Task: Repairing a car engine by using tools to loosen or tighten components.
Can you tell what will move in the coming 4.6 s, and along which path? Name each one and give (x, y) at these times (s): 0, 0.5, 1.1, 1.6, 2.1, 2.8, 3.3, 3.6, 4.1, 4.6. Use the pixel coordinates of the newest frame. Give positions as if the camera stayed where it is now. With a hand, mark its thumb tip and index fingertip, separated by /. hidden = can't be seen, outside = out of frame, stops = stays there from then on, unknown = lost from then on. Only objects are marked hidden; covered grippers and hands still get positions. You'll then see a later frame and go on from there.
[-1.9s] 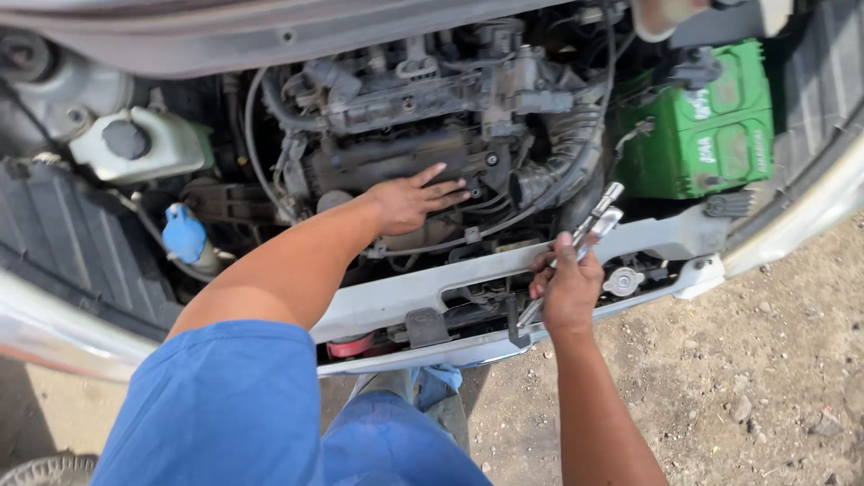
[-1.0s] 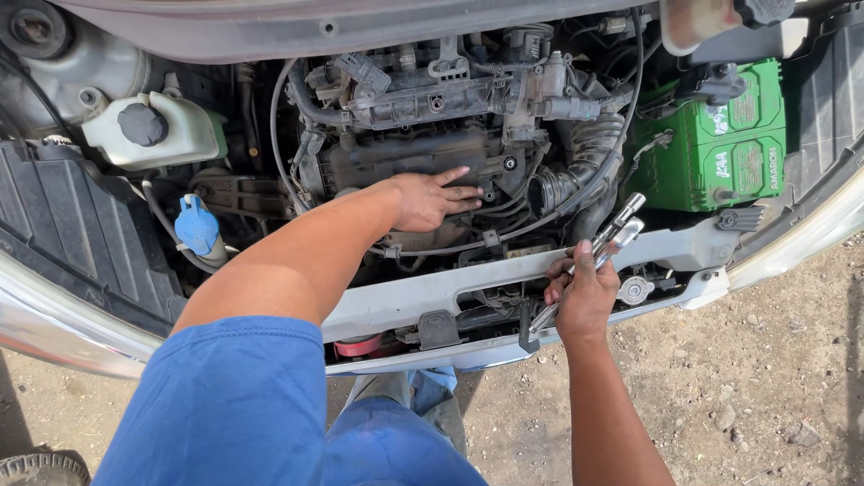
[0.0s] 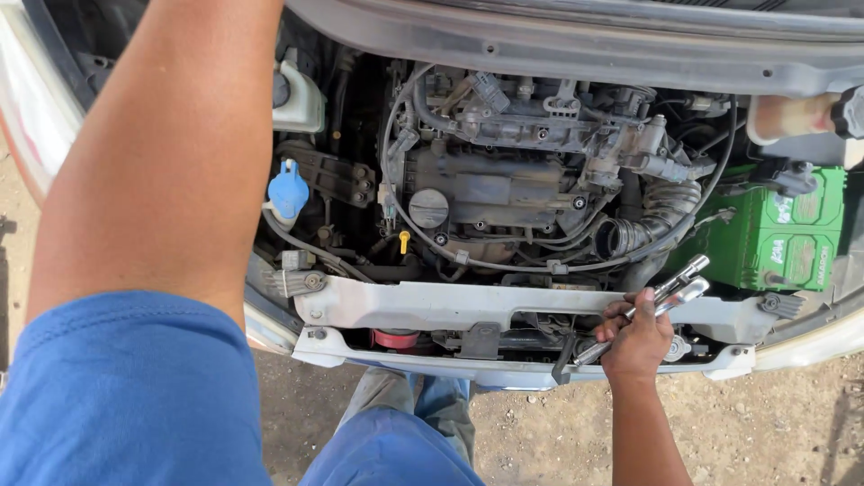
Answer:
chrome ratchet wrench: (641, 320) (611, 354) (453, 321) (492, 353) (491, 401) (520, 426) (518, 421) (514, 413) (468, 295) (448, 241)
chrome extension bar with socket: (671, 285) (636, 298) (371, 302) (361, 213) hidden hidden hidden hidden (406, 234) hidden
left hand: (360, 48)/(364, 45) (438, 373)/(440, 351) (375, 293)/(379, 280) (358, 214)/(352, 202) (370, 239)/(366, 253) (388, 227)/(387, 229) (400, 228)/(393, 231) (402, 238)/(398, 229) (414, 241)/(407, 221) (409, 245)/(418, 223)
right hand: (648, 290)/(626, 296) (598, 329)/(583, 330) (434, 290)/(429, 318) (485, 312)/(469, 339) (482, 361)/(470, 390) (515, 387)/(499, 412) (512, 382)/(500, 410) (505, 379)/(493, 402) (436, 277)/(446, 298) (412, 234)/(441, 254)

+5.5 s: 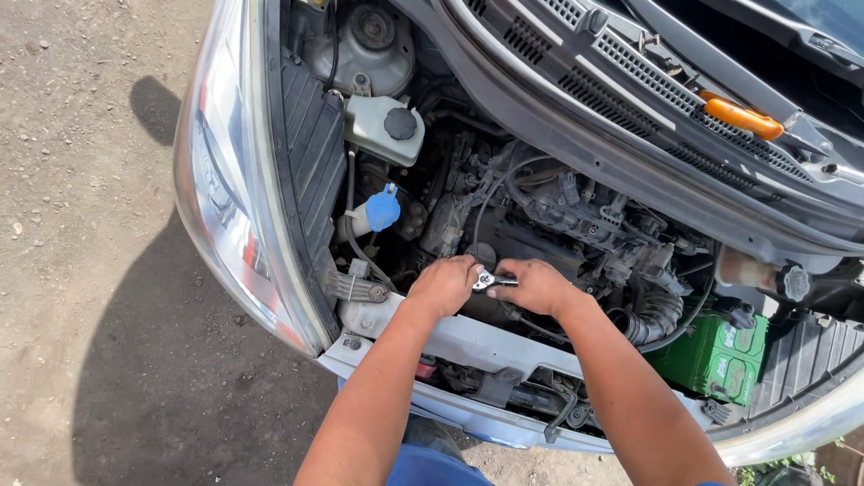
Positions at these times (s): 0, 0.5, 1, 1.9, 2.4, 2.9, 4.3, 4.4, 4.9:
chrome ratchet wrench: (510, 282) (516, 282) (515, 256) (476, 242) (448, 235) (446, 236) (279, 186) (280, 186) (293, 201)
left hand: (477, 266)/(476, 270) (485, 284)/(476, 279) (490, 284)/(480, 280) (487, 258)/(478, 275) (474, 266)/(463, 256) (473, 283)/(456, 258) (319, 197)/(304, 193) (320, 200)/(306, 193) (322, 212)/(311, 206)
right hand: (491, 294)/(501, 284) (565, 270)/(556, 278) (520, 223)/(534, 239) (503, 281)/(499, 273) (456, 298)/(459, 275) (474, 293)/(460, 278) (468, 284)/(469, 280) stops

